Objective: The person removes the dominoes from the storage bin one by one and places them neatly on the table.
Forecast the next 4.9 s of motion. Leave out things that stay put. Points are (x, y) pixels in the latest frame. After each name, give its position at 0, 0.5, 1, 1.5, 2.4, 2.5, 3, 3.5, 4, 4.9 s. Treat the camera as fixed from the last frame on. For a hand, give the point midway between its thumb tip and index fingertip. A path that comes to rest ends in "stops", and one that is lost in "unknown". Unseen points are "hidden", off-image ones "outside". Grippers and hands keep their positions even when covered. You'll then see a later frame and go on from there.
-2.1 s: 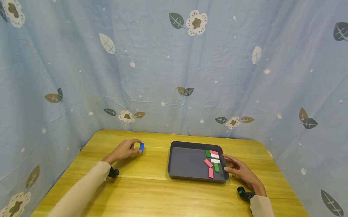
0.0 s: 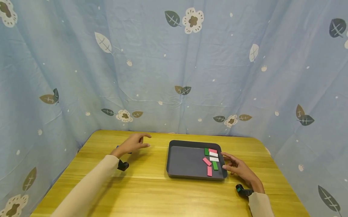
pink domino: (209, 171) (209, 171) (209, 171) (209, 171) (209, 171) (209, 171) (210, 172) (210, 171) (206, 165) (206, 165)
left hand: (149, 142) (164, 143) (179, 145) (194, 151) (208, 167) (208, 167) (212, 170) (210, 169) (206, 164) (203, 166)

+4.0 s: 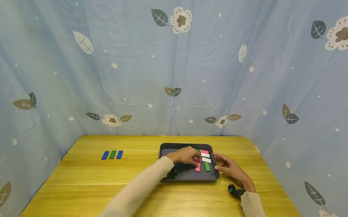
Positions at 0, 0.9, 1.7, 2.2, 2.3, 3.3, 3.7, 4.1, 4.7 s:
pink domino: (198, 167) (198, 167) (194, 160) (186, 153) (184, 153) (162, 148) (154, 148) (148, 149) (138, 152)
left hand: (198, 166) (195, 168) (192, 161) (183, 154) (182, 154) (160, 149) (151, 149) (145, 151) (136, 153)

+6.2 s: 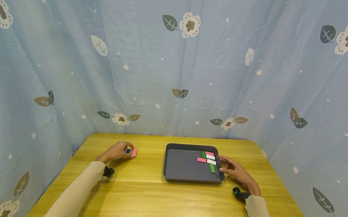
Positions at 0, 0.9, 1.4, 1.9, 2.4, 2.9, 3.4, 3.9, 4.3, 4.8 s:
left hand: (132, 153) (136, 147) (150, 143) (167, 142) (182, 144) (193, 149) (200, 156) (198, 162) (199, 166) (203, 165)

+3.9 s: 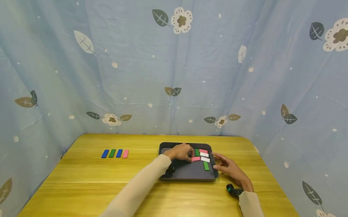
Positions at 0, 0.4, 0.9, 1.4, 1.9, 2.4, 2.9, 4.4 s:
pink domino: (196, 159) (199, 163) (199, 164) (198, 164) (194, 159) (186, 153) (176, 150) (150, 148)
left hand: (192, 161) (194, 165) (198, 164) (197, 164) (192, 159) (184, 154) (175, 151) (148, 149)

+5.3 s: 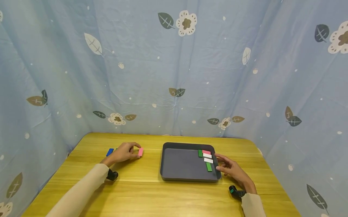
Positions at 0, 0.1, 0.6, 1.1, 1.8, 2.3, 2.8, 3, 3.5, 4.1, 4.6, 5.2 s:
left hand: (139, 152) (138, 153) (135, 154) (137, 151) (158, 145) (174, 144) (188, 148) (193, 150) (203, 153) (202, 158) (203, 164) (207, 166)

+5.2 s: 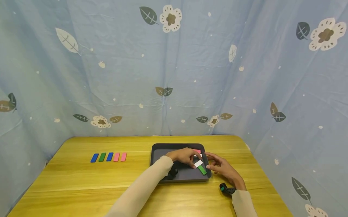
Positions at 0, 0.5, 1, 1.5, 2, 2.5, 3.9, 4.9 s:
white domino: (198, 163) (197, 164) (193, 159) (188, 154) (178, 151) (164, 149) (127, 158) (99, 169)
left hand: (197, 165) (196, 165) (192, 159) (186, 156) (177, 153) (163, 151) (125, 160) (98, 170)

